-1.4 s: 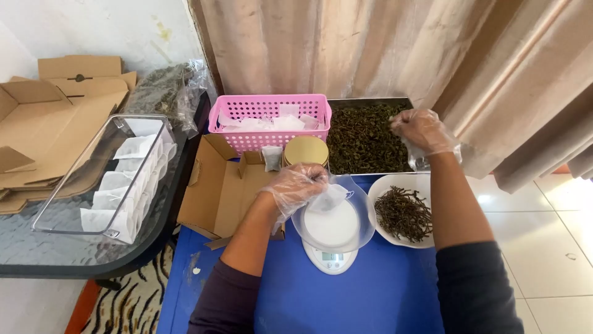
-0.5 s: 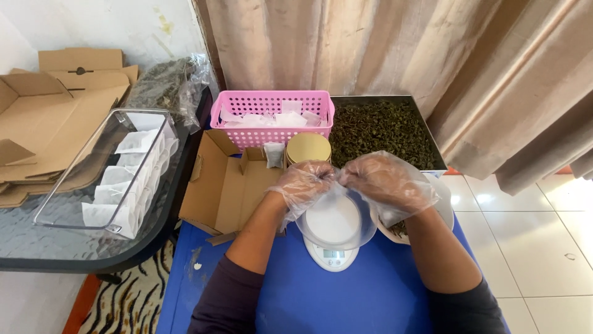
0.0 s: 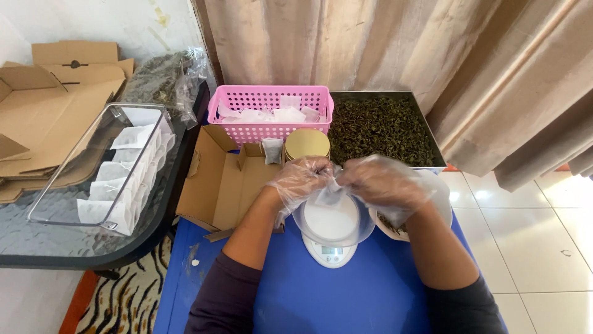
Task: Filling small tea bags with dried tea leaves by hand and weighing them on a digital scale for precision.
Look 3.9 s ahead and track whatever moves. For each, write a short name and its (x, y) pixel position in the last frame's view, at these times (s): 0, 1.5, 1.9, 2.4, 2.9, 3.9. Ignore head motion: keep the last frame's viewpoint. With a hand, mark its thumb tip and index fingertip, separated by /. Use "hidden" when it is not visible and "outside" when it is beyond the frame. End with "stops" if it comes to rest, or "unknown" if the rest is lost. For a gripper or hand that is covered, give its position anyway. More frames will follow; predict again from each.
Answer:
right hand: (346, 175)/(344, 182) (339, 173)/(338, 169) (343, 175)/(341, 175) (348, 185)/(340, 187) (374, 137)/(366, 140) (352, 171)/(346, 170)

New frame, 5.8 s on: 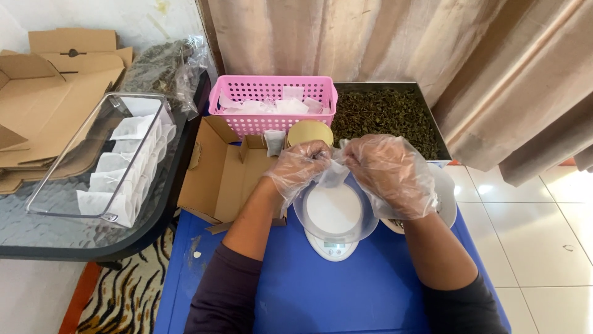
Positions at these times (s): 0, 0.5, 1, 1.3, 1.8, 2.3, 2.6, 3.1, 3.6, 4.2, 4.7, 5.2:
left hand: (334, 164)/(336, 163) (328, 164)/(330, 162) (328, 170)/(333, 167) (331, 165)/(335, 163) (330, 167)/(332, 168) (335, 168)/(336, 168) (331, 177)/(334, 179) (328, 178)/(330, 178) (327, 177)/(333, 175) (334, 172)/(333, 174) (332, 169)/(333, 168) (327, 168)/(331, 171)
right hand: (346, 151)/(354, 161) (347, 162)/(346, 165) (359, 166)/(349, 157) (347, 170)/(344, 165) (346, 165)/(342, 166) (343, 166)/(337, 175) (389, 120)/(388, 120) (364, 133)/(362, 133) (383, 122)/(382, 118) (353, 167)/(344, 162) (354, 175)/(343, 168) (347, 169)/(342, 169)

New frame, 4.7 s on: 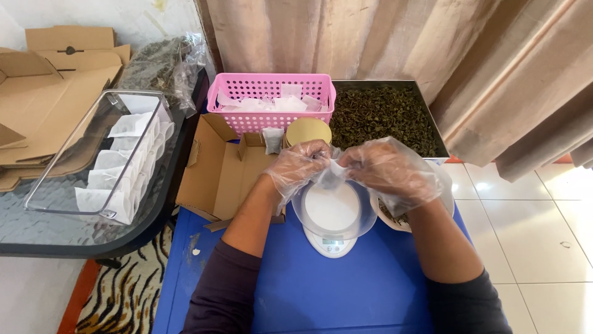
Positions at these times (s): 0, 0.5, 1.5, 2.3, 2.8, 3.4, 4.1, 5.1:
right hand: (352, 170)/(341, 164) (345, 164)/(340, 165) (395, 126)/(392, 125) (379, 121)/(374, 120) (347, 157)/(340, 154) (368, 148)/(363, 150) (376, 141)/(382, 140) (348, 155)/(343, 153)

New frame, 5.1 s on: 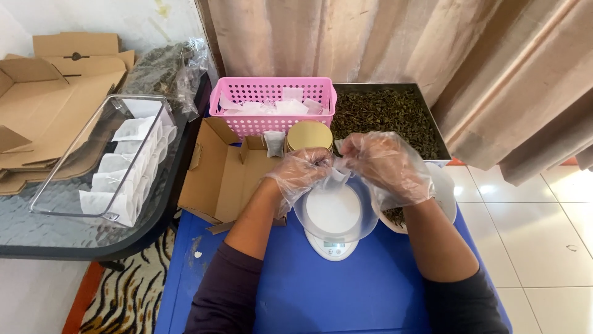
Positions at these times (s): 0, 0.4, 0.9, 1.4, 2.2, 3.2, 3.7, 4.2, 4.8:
right hand: (348, 158)/(343, 155) (339, 163)/(335, 167) (405, 116)/(404, 117) (385, 113)/(389, 119) (386, 108)/(388, 109) (343, 149)/(343, 151) (346, 153)/(341, 152) (343, 169)/(330, 158) (337, 157)/(334, 158)

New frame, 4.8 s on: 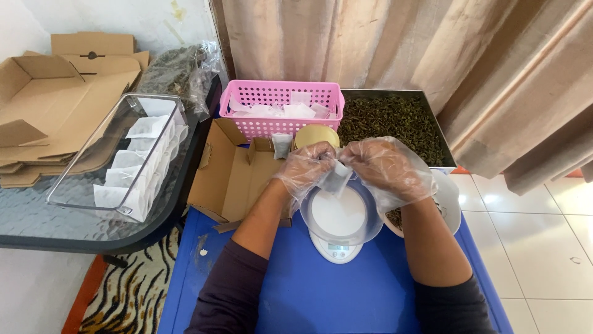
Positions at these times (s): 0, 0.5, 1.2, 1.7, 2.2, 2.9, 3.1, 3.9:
small white tea bag: (335, 178) (333, 174) (334, 175) (331, 199) (331, 199) (331, 199) (334, 202) (337, 204)
left hand: (333, 166)/(335, 164) (329, 164)/(332, 162) (334, 164)/(337, 160) (326, 143)/(326, 140) (300, 126)/(303, 126) (293, 132)/(300, 131) stops
right hand: (346, 159)/(343, 160) (353, 165)/(337, 165) (353, 171)/(344, 173) (355, 183)/(347, 175) (371, 167)/(358, 163) (344, 183)/(329, 174) (335, 194)/(317, 177) (357, 178)/(342, 163)

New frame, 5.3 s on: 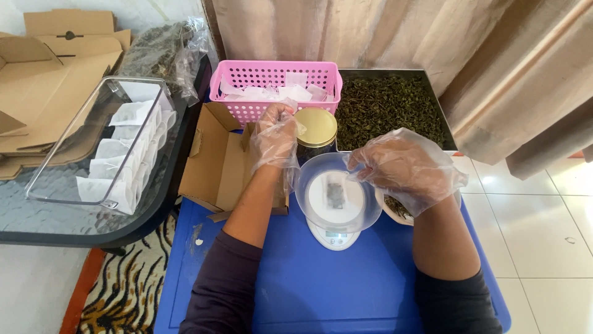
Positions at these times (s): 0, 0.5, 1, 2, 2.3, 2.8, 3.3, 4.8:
small white tea bag: (335, 193) (335, 194) (331, 159) (271, 130) (272, 140) stops
left hand: (287, 119)/(294, 116) (287, 118)/(294, 115) (311, 143)/(303, 128) (270, 132)/(272, 133) (262, 140)/(261, 141) (270, 137)/(266, 134) (262, 134)/(256, 127) (309, 93)/(276, 91)
right hand: (362, 171)/(353, 164) (340, 175)/(337, 165) (339, 157)/(341, 155) (350, 128)/(338, 120) (347, 135)/(342, 127) (348, 136)/(343, 128) (348, 137)/(345, 130) (377, 120)/(381, 122)

